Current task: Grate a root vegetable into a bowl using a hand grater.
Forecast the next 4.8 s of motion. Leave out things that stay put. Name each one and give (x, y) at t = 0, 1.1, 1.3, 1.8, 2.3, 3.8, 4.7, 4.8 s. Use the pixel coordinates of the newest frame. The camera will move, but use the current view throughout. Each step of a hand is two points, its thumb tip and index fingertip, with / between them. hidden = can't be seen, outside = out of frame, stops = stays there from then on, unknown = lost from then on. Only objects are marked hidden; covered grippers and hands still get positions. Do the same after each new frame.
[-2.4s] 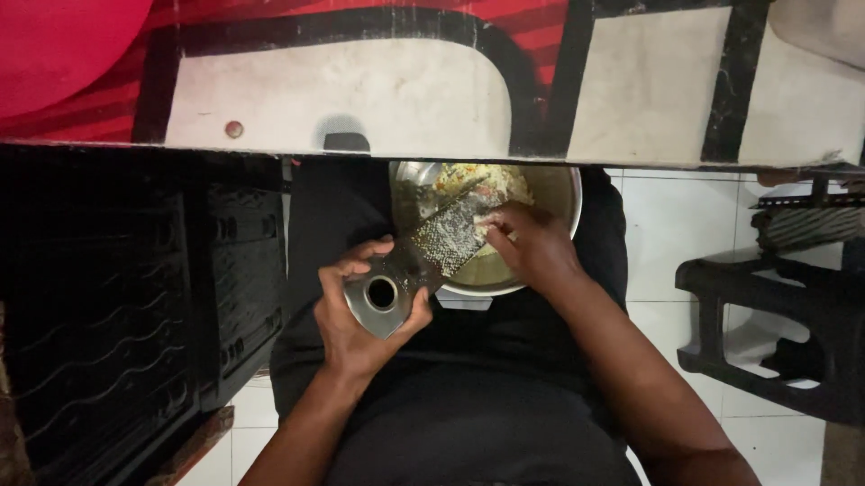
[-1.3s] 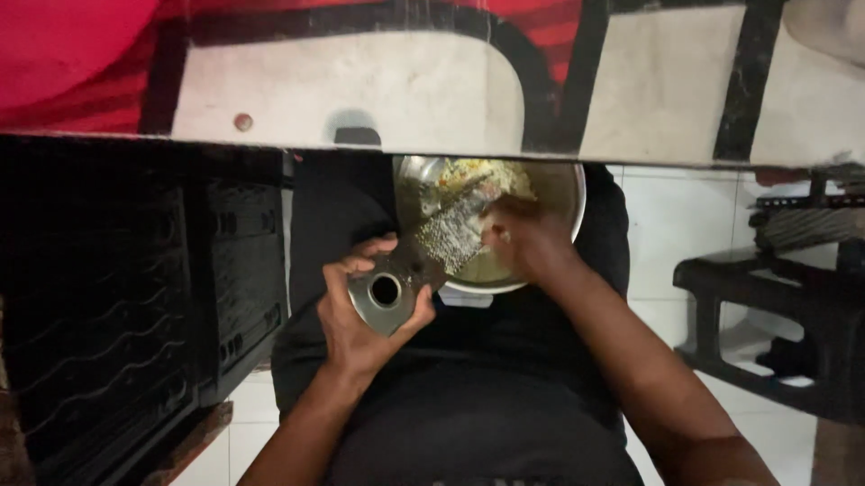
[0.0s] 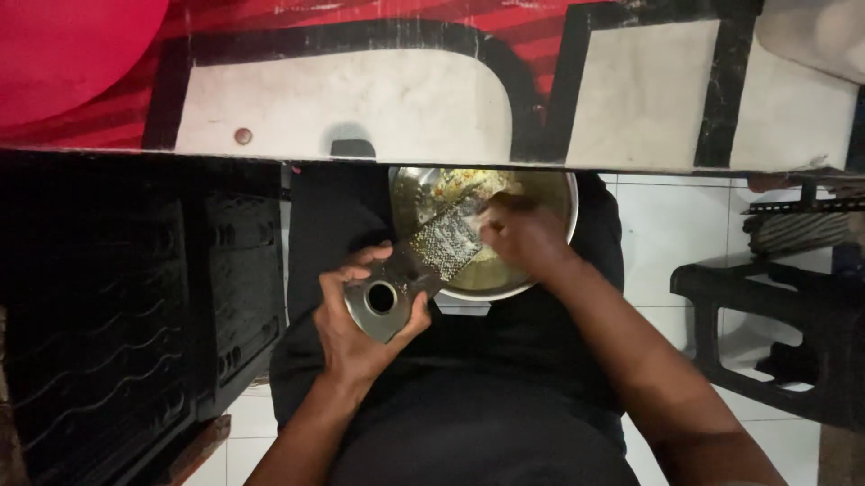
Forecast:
small pale root vegetable piece: (477, 224) (471, 204) (449, 215) (479, 233) (466, 239) (473, 234) (456, 212) (457, 210)
right hand: (483, 231)/(486, 217) (475, 213)/(479, 198) (453, 227)/(458, 213) (483, 239)/(486, 227) (471, 252)/(473, 237) (476, 243)/(475, 230) (459, 223)/(464, 208) (464, 220)/(472, 209)

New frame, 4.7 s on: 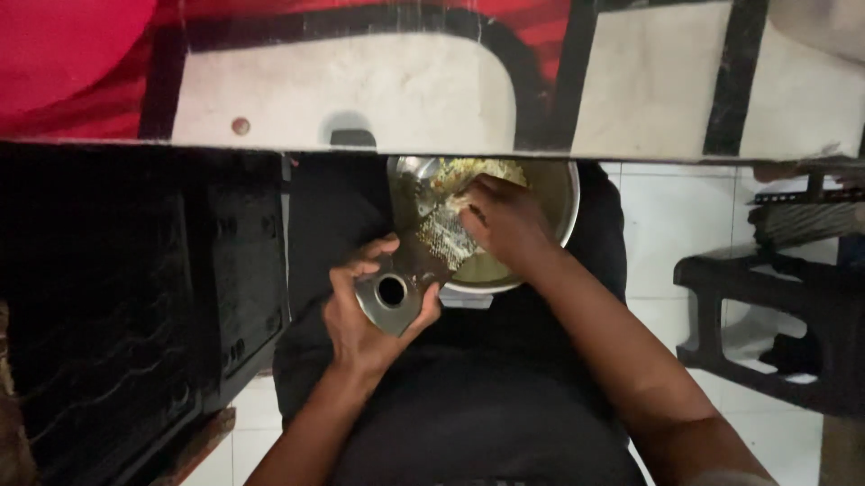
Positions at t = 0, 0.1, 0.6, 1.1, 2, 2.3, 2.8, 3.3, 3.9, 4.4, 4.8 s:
small pale root vegetable piece: (459, 204) (460, 203) (473, 202) (474, 218) (485, 222) (481, 216) (479, 196) (489, 173) (480, 195) (492, 195) (490, 197)
right hand: (462, 216)/(467, 200) (467, 213)/(474, 201) (480, 210)/(484, 193) (479, 226)/(479, 215) (489, 230)/(497, 223) (487, 226)/(494, 213) (481, 203)/(485, 190) (492, 174)/(496, 162) (485, 203)/(497, 197) (501, 209)/(495, 193) (527, 181)/(522, 172)

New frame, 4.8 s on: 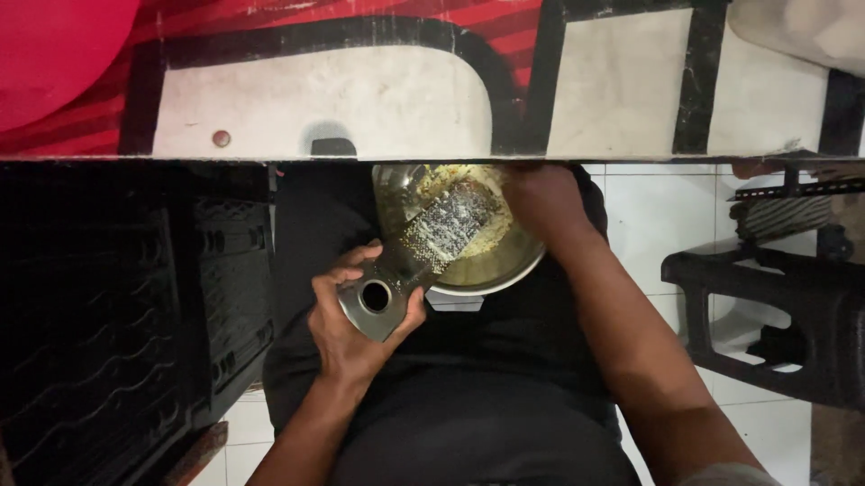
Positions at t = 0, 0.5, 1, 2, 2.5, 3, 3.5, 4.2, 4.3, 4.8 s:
small pale root vegetable piece: (475, 202) (472, 204) (469, 207) (475, 214) (480, 221) (482, 225) (471, 242) hidden hidden hidden
right hand: (511, 185)/(506, 176) (506, 185)/(504, 175) (471, 220)/(470, 200) (477, 223)/(476, 213) (483, 227)/(483, 215) (485, 232)/(485, 218) (472, 247)/(474, 236) (546, 197)/(544, 195) (567, 188)/(553, 166) (499, 237)/(496, 229)

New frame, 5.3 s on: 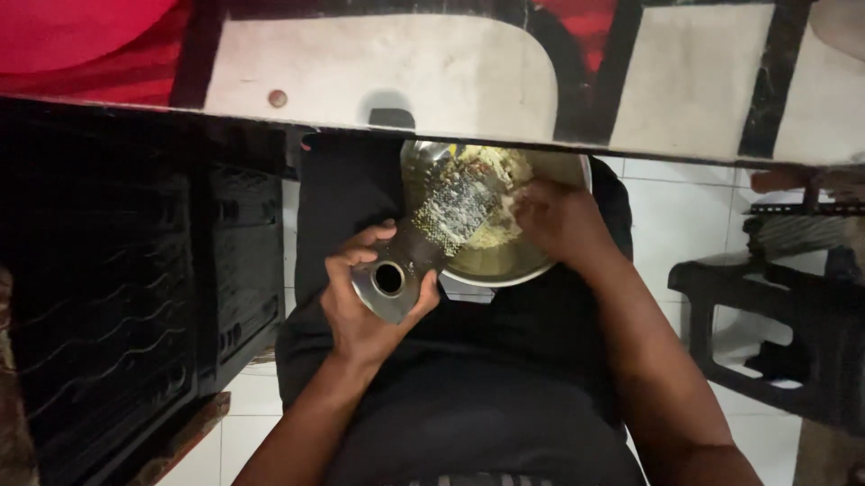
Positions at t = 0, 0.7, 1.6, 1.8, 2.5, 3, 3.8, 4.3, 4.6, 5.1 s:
small pale root vegetable piece: (510, 204) (484, 208) (467, 202) (478, 187) (450, 201) (467, 234) (470, 201) (482, 190) (475, 191) (468, 199)
right hand: (523, 211)/(524, 203) (487, 219)/(488, 202) (476, 202)/(477, 197) (479, 202)/(479, 191) (464, 203)/(462, 196) (473, 244)/(469, 228) (483, 202)/(480, 196) (485, 195)/(486, 187) (478, 197)/(481, 191) (479, 202)/(477, 190)

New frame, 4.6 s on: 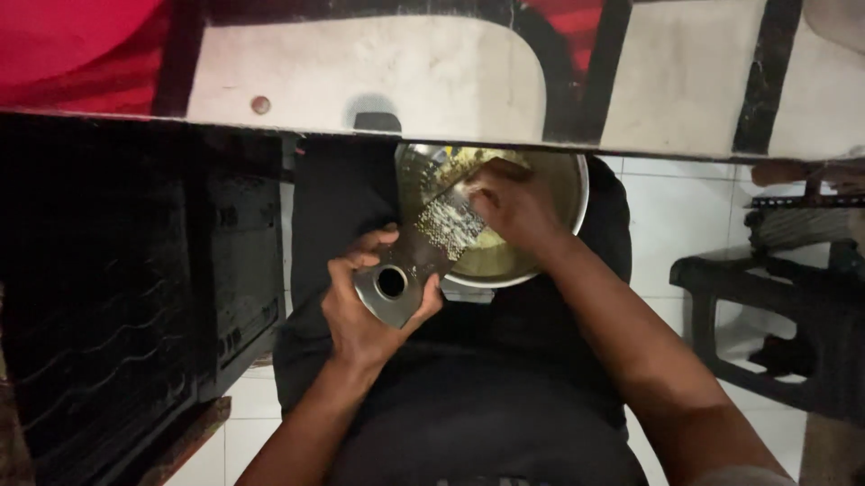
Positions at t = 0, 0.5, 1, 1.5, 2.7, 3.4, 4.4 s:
small pale root vegetable piece: (470, 193) (463, 201) (472, 191) (474, 187) (481, 219) (489, 212) (512, 191)
right hand: (474, 199)/(476, 193) (475, 204)/(472, 192) (479, 199)/(478, 185) (478, 198)/(476, 185) (486, 223)/(485, 208) (492, 218)/(496, 204) (521, 193)/(511, 179)

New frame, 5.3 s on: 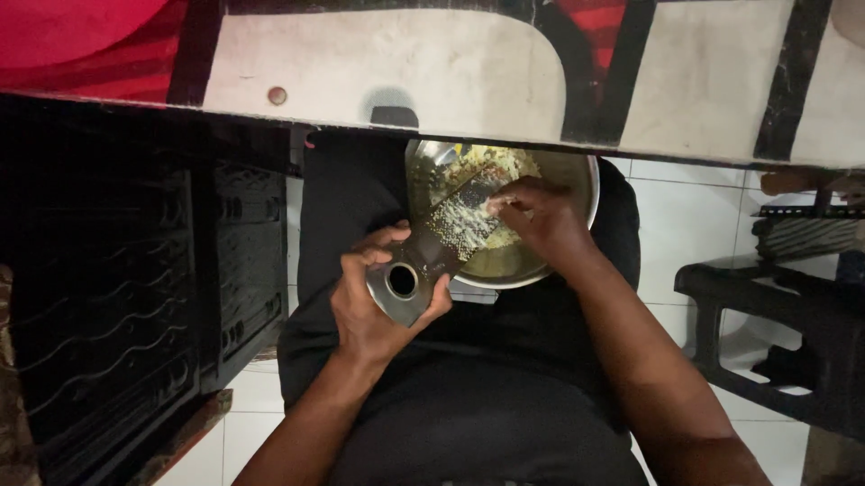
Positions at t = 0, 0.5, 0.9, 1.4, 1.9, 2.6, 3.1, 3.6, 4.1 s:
small pale root vegetable piece: (492, 205) (491, 212) (493, 203) (501, 188) (485, 186) (487, 188) (483, 224) (503, 195) (492, 199)
right hand: (493, 209)/(495, 197) (492, 216)/(492, 203) (500, 204)/(503, 193) (502, 198)/(505, 187) (483, 194)/(483, 189) (493, 189)/(499, 179) (487, 223)/(488, 210) (506, 205)/(512, 196) (487, 206)/(496, 197)

